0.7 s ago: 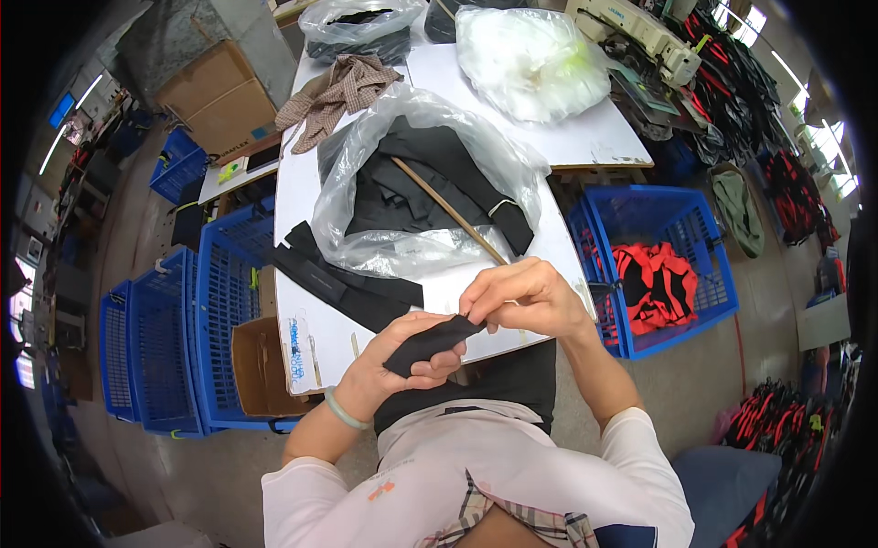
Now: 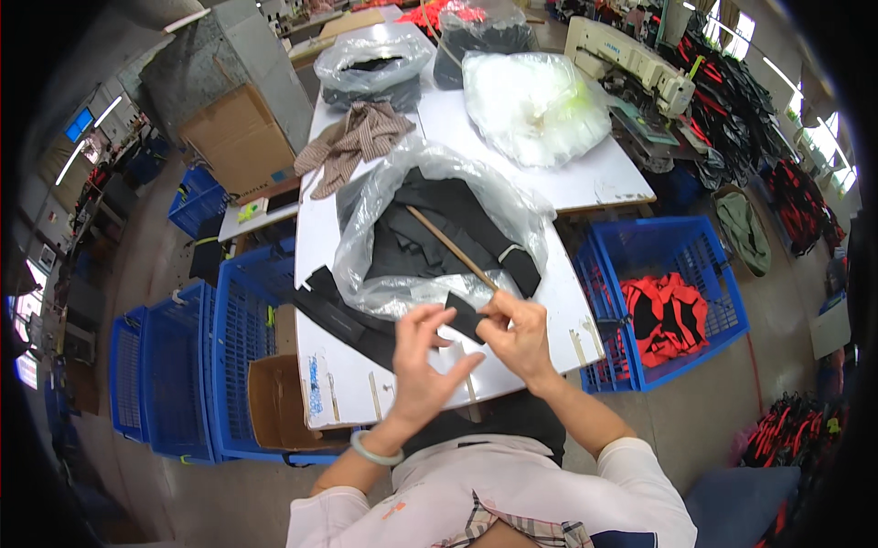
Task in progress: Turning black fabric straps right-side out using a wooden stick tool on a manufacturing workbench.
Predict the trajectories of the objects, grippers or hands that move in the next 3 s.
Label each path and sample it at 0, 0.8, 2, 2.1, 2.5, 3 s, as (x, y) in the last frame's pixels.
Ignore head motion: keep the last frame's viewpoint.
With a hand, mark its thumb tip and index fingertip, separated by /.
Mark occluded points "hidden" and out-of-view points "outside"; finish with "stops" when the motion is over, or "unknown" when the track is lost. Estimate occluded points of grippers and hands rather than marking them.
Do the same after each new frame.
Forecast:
black fabric strap: (465, 318) (441, 314) (445, 306) (440, 318) (442, 305) (447, 311)
left hand: (472, 353)/(450, 314) (445, 325)/(444, 324) (435, 307)/(431, 307) (437, 313)/(434, 316) (430, 295)/(432, 295) (437, 292)/(440, 294)
right hand: (488, 322)/(488, 317) (461, 323)/(463, 314) (445, 308)/(452, 315) (446, 312)/(458, 322) (454, 298)/(455, 285) (457, 292)/(469, 262)

